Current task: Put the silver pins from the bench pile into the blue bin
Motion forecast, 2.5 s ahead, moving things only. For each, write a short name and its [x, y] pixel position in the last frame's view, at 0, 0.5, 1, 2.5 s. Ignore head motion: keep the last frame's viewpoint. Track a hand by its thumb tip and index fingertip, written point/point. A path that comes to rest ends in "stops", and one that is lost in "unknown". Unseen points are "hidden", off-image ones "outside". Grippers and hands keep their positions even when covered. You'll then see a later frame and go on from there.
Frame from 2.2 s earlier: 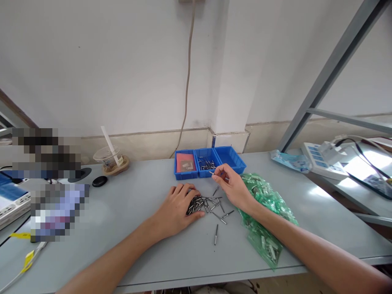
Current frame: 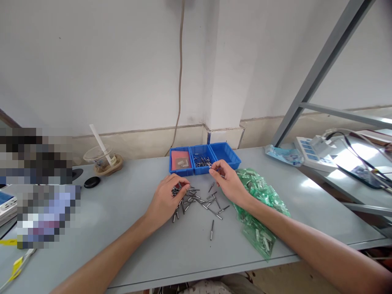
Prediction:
left hand: [187, 184]/[189, 187] [193, 193]/[190, 183] [194, 199]/[192, 193] [188, 191]/[184, 199]

